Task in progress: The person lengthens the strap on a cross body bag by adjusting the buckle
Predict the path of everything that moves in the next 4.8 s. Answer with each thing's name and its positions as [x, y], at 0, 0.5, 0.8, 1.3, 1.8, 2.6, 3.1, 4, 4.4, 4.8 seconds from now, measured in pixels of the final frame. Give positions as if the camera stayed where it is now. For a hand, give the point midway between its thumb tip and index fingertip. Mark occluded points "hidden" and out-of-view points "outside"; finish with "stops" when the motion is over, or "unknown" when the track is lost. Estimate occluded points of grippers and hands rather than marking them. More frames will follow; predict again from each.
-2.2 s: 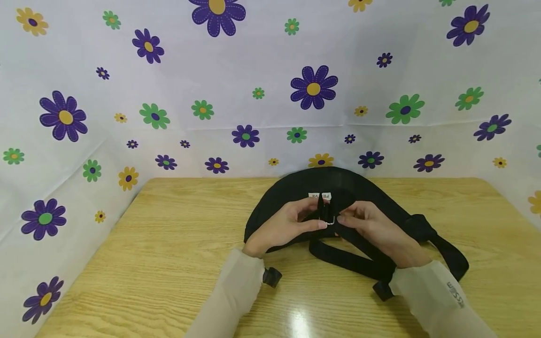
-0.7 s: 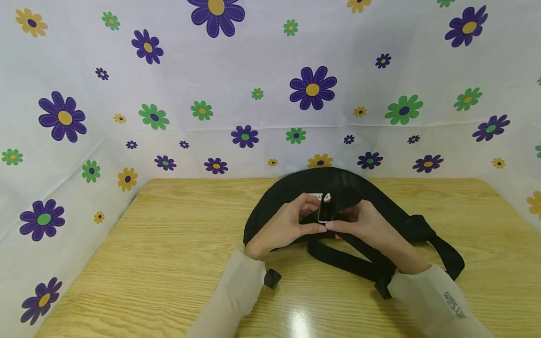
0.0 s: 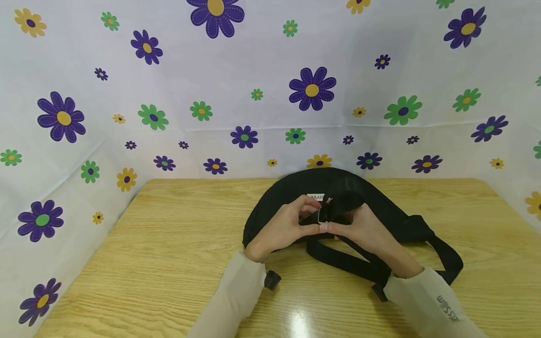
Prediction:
left hand: [322, 215] [323, 217] [322, 219] [317, 224] [306, 227] [291, 232] [282, 234] [266, 237] [279, 234] [305, 226]
right hand: [322, 216] [327, 213] [331, 213] [341, 218] [350, 220] [357, 220] [362, 218] [365, 221] [362, 216] [356, 214]

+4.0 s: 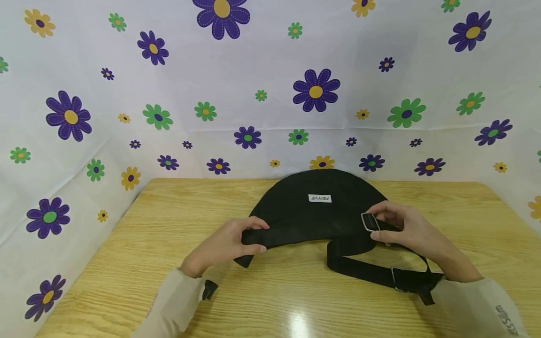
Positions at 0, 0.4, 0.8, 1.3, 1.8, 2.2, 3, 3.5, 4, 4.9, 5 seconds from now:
left hand: [269, 237] [281, 234] [308, 227] [337, 217] [349, 218] [343, 219] [351, 221] [348, 219] [347, 217] [352, 221] [351, 220]
right hand: [368, 222] [364, 218] [359, 216] [355, 215] [354, 217] [356, 220] [358, 223] stops

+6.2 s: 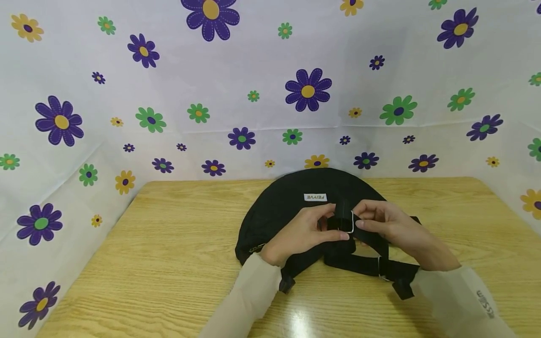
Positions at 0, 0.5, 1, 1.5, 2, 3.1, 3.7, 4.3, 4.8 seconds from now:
left hand: [344, 228] [341, 220] [339, 218] [340, 222] [338, 225] [334, 228] [328, 230] [319, 232] [314, 237]
right hand: [354, 221] [352, 214] [341, 217] [339, 217] [344, 221] [354, 228] [366, 230] [374, 239] [369, 248]

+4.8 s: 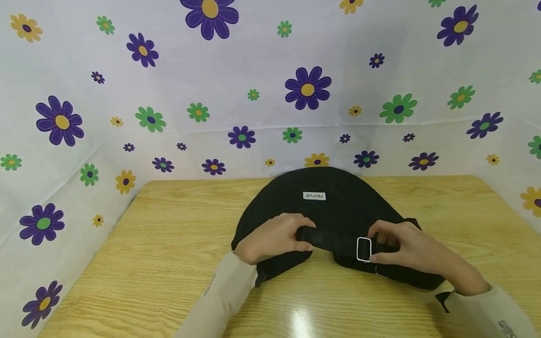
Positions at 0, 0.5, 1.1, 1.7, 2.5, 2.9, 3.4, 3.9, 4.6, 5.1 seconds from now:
left hand: [314, 235] [324, 230] [346, 245] [335, 250] [313, 271] [297, 270] [296, 258] [264, 267] [238, 266] [235, 276]
right hand: [369, 246] [398, 243] [416, 267] [427, 264] [453, 243] [467, 240] [459, 240] [450, 234] [456, 242] [447, 245]

